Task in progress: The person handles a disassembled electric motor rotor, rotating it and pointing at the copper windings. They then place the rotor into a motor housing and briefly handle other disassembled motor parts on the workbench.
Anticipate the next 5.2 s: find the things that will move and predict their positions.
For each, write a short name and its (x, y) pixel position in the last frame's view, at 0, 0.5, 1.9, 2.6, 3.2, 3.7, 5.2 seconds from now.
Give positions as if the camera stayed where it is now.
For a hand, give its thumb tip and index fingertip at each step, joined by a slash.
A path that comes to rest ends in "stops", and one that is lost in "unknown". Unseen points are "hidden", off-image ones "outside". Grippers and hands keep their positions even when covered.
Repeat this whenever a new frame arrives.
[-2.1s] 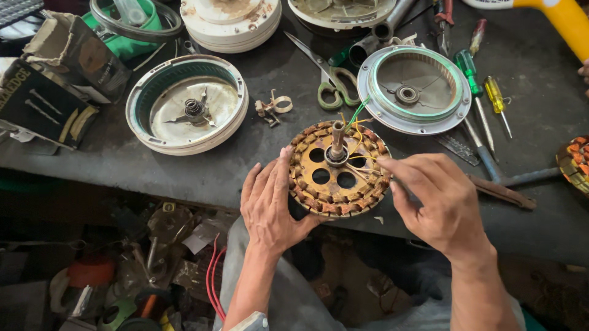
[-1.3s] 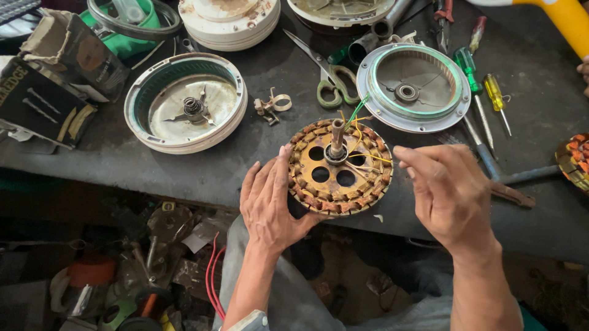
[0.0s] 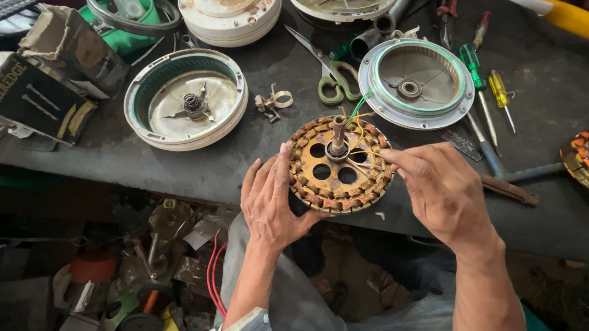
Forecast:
left hand: (331, 208)/(282, 145) (331, 205)/(282, 145) (335, 216)/(279, 150) (317, 249)/(274, 200) (342, 300)/(294, 246) (361, 306)/(314, 237) (346, 215)/(275, 172)
right hand: (402, 168)/(392, 149) (394, 174)/(384, 147) (424, 161)/(422, 141) (444, 244)/(449, 226) (418, 278)/(416, 260) (405, 279)/(404, 262) (393, 226)/(400, 217)

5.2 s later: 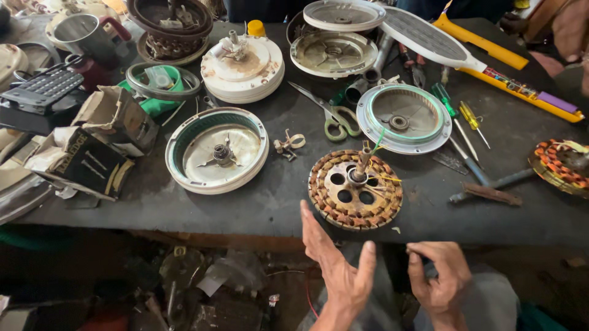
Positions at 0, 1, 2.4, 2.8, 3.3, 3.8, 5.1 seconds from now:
round motor rotor with copper windings and shaft: (355, 188) (385, 192) (395, 187) (394, 183) (393, 182) (390, 180) (353, 183)
left hand: (369, 243)/(304, 213) (370, 241)/(356, 214) (383, 222)/(376, 204) (390, 232)/(374, 201) (407, 274)/(372, 208) (400, 277)/(367, 207) (318, 194)/(298, 168)
right hand: (409, 248)/(414, 240) (399, 223)/(420, 203) (424, 219)/(451, 193) (423, 217)/(451, 191) (420, 217)/(449, 191) (417, 216)/(446, 191) (408, 221)/(420, 205)

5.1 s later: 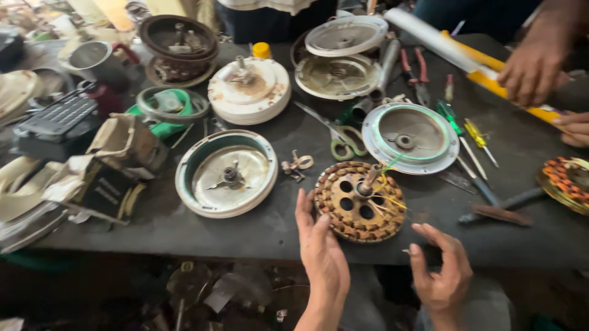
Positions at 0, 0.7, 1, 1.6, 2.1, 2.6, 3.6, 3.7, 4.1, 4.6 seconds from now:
left hand: (323, 217)/(303, 190) (326, 227)/(300, 191) (274, 229)/(245, 192) (231, 216)/(200, 181) (179, 147)/(188, 136) (175, 134)/(199, 124) (200, 142)/(205, 126) (200, 144)/(204, 126) stops
right hand: (415, 243)/(426, 226) (417, 247)/(426, 229) (415, 247)/(424, 229) (418, 246)/(427, 228) (376, 260)/(371, 246) (295, 192)/(292, 181) (197, 215)/(189, 207) (187, 214)/(179, 207) (185, 214)/(170, 201) (184, 220)/(183, 210)

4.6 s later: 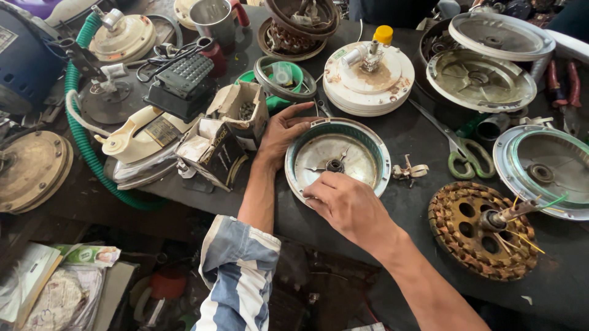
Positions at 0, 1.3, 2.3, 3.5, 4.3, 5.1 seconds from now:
left hand: (311, 125)/(313, 104) (307, 121)/(309, 100) (309, 119)/(310, 98) (304, 113)/(308, 97) (318, 185)/(316, 162) (316, 188)/(312, 163)
right hand: (309, 204)/(309, 194) (312, 196)/(310, 175) (329, 197)/(335, 170) (519, 206)/(543, 184) (522, 214)/(540, 192) (356, 197)/(357, 175)

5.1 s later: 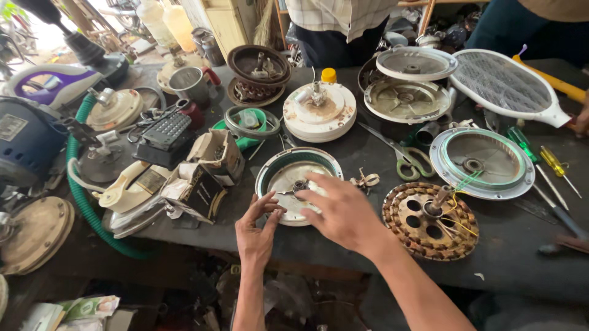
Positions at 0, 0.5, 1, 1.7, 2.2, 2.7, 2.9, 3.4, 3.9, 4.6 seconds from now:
small dark metal spring ring: (300, 186) (296, 189) (297, 193) (300, 200) (299, 202) (309, 193) (309, 194) (310, 189) stops
left hand: (280, 211)/(273, 190) (277, 213)/(268, 193) (277, 212)/(269, 192) (276, 211)/(268, 190) (273, 212)/(260, 190) (274, 211)/(264, 190) stops
right hand: (306, 211)/(305, 193) (299, 186)/(294, 177) (299, 195)/(296, 182) (429, 203)/(426, 192) (311, 205)/(304, 195) (312, 188)/(307, 186) (313, 186)/(306, 185) (314, 179)/(303, 173) (449, 187)/(448, 179) (434, 206)/(442, 188)

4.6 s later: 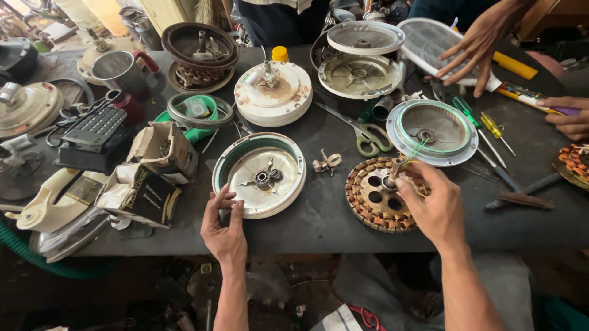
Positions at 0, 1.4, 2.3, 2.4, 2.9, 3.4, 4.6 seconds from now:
round motor rotor with copper windings and shaft: (387, 193) (256, 171) (257, 175) (258, 175) stops
left hand: (244, 201)/(227, 184) (239, 205)/(196, 188) (240, 204)/(200, 187) (240, 204)/(201, 186) (240, 203)/(202, 185) (240, 202)/(202, 184) (235, 203)/(221, 185)
right hand: (400, 179)/(407, 161) (247, 151)/(254, 140) (247, 161)/(256, 149) (248, 161)/(258, 150) (248, 162)/(258, 150) (287, 152)/(287, 132) (359, 227)/(355, 214)

